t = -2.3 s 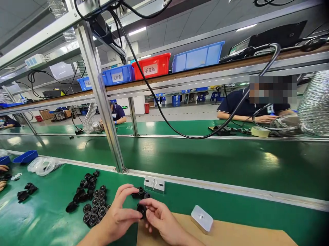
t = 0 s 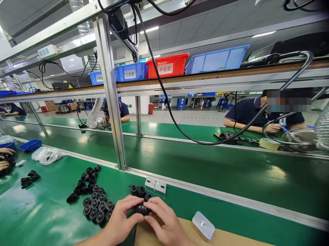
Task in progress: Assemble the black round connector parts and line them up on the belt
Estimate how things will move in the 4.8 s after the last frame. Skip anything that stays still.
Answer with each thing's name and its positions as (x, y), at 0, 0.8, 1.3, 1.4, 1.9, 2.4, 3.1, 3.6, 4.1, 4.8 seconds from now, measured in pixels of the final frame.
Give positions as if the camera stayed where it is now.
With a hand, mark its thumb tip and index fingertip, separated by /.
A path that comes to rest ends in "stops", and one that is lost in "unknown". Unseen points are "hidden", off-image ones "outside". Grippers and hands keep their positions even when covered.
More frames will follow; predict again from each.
assembled black connector: (148, 197) (148, 197) (148, 197) (148, 197) (148, 197) (148, 197) (144, 200) (142, 201) (140, 196) (138, 198)
black connector cap: (146, 210) (148, 213) (147, 213) (147, 214) (149, 208) (152, 207) (148, 205) (150, 199) (149, 196) (149, 194)
black round connector body: (139, 208) (140, 212) (140, 211) (140, 213) (142, 206) (145, 208) (143, 206) (150, 204) (149, 200) (149, 198)
left hand: (144, 216)/(146, 202) (143, 222)/(145, 204) (141, 221)/(142, 201) (142, 221)/(145, 202) (138, 209)/(143, 198) (139, 213)/(142, 194) (133, 206)/(140, 197) (140, 207)/(144, 198) (135, 202)/(141, 192) (138, 199)/(145, 198)
right hand: (148, 216)/(143, 207) (147, 216)/(147, 215) (151, 216)/(145, 210) (147, 217)/(147, 215) (148, 212)/(146, 210) (151, 212)/(150, 206) (152, 212)/(144, 200) (151, 209)/(144, 191) (153, 204)/(146, 190) (153, 200)/(144, 188)

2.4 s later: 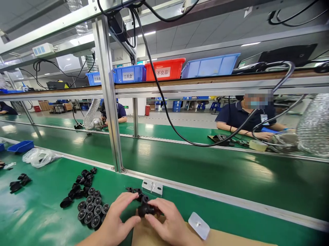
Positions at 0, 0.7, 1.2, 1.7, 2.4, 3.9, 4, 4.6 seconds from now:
assembled black connector: (144, 200) (141, 202) (139, 204) (137, 199) (135, 201) hidden hidden (134, 199)
black connector cap: (150, 210) (145, 208) (147, 202) (146, 198) (146, 197) hidden hidden (144, 195)
black round connector body: (142, 210) (140, 209) (147, 207) (146, 203) (146, 201) hidden hidden (143, 200)
silver metal fixture block: (152, 187) (152, 187) (152, 187) (152, 187) (152, 187) (158, 181) (157, 184) hidden
left hand: (136, 216)/(139, 197) (130, 209)/(137, 200) (137, 210)/(141, 201) (132, 205)/(138, 194) (135, 202)/(142, 200) unknown
right hand: (148, 215)/(147, 209) (149, 215)/(141, 202) (148, 212)/(141, 193) (150, 206)/(143, 192) (150, 203)/(141, 191) (158, 191)/(159, 173) (161, 197)/(158, 177) (158, 228)/(148, 202)

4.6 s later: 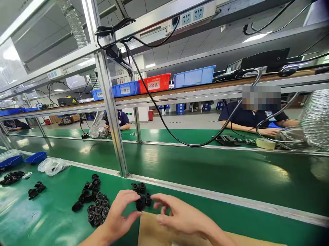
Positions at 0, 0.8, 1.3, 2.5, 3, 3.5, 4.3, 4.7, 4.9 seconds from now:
black connector cap: (139, 198) (145, 224) (154, 202) (146, 212) (147, 213) (146, 213) (147, 212) (146, 206) (147, 208)
black round connector body: hidden (113, 209) (122, 209) (140, 211) (140, 212) (140, 214) (141, 212) (139, 207) (139, 210)
left hand: (138, 210)/(139, 199) (115, 212)/(118, 208) (125, 214)/(127, 206) (142, 217)/(144, 202) (142, 217)/(142, 205) (143, 219)/(143, 203) (140, 208)/(144, 208) (142, 214)/(139, 204) (143, 218)/(140, 209)
right hand: (161, 225)/(151, 203) (148, 222)/(143, 220) (154, 201)/(149, 193) (152, 216)/(142, 209) (149, 219)/(143, 210) (144, 211)/(144, 209) (153, 214)/(143, 209) (148, 210)/(148, 193) (145, 212)/(143, 205)

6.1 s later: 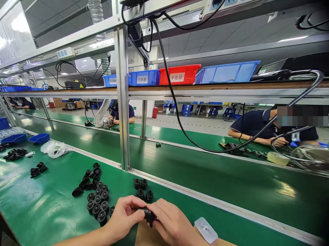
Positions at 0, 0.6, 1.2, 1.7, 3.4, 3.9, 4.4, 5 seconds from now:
black connector cap: (151, 217) (149, 218) (151, 213) (152, 208) hidden hidden (156, 196) (156, 196)
black round connector body: (144, 213) (142, 214) (143, 210) (145, 204) hidden hidden (156, 200) (156, 200)
black connector cap: hidden hidden hidden hidden hidden hidden (159, 216) (163, 207)
left hand: (145, 212)/(144, 208) (145, 209)/(147, 214) (149, 221)/(146, 208) (141, 205)/(143, 193) unknown
right hand: (155, 215)/(146, 210) (154, 218)/(143, 214) (146, 220)/(150, 214) (156, 211)/(148, 200) unknown

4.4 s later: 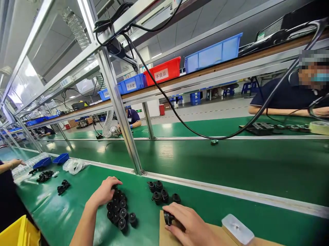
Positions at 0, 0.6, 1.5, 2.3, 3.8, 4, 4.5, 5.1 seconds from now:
black connector cap: (168, 218) (168, 209) (144, 213) (148, 215) (178, 206) (173, 200) stops
black round connector body: (115, 188) (115, 187) (139, 213) (140, 216) (178, 211) (173, 204) stops
black connector cap: hidden (118, 177) (118, 177) (118, 177) hidden (118, 179) (134, 186) (164, 210)
black round connector body: (133, 219) (133, 219) (133, 219) (133, 219) (133, 219) (133, 219) (133, 219) (140, 216)
left hand: (113, 192)/(123, 186) (121, 193)/(122, 186) (160, 219)/(159, 203) (162, 221)/(160, 205) (126, 180)/(128, 173) (120, 180)/(119, 172) (136, 187)/(134, 175) outside/(152, 205)
right hand: (171, 225)/(162, 211) (170, 215)/(166, 203) (170, 217)/(160, 205) (169, 221)/(163, 208) (190, 205)/(190, 204) (185, 203)/(182, 192) (176, 211)/(164, 194) (170, 216)/(162, 207)

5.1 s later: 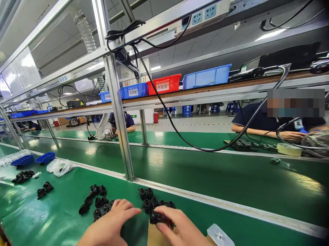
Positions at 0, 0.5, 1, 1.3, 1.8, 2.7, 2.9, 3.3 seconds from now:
black connector cap: (155, 217) (169, 203) (162, 219) (159, 222) (154, 221) (154, 224) stops
black round connector body: (129, 225) (135, 221) (144, 221) (147, 222) (148, 221) (147, 225) stops
left hand: outside/(142, 213) (135, 237)/(141, 219) (149, 235)/(148, 218) (156, 236)/(154, 215) (151, 231)/(152, 209) (154, 235)/(152, 214) (151, 233)/(148, 210) (152, 235)/(150, 207)
right hand: (160, 224)/(153, 215) (168, 216)/(159, 197) (160, 227)/(156, 220) (163, 232)/(154, 221) (160, 232)/(155, 228) (156, 228)/(156, 224) (160, 233)/(150, 218) (161, 224)/(155, 224)

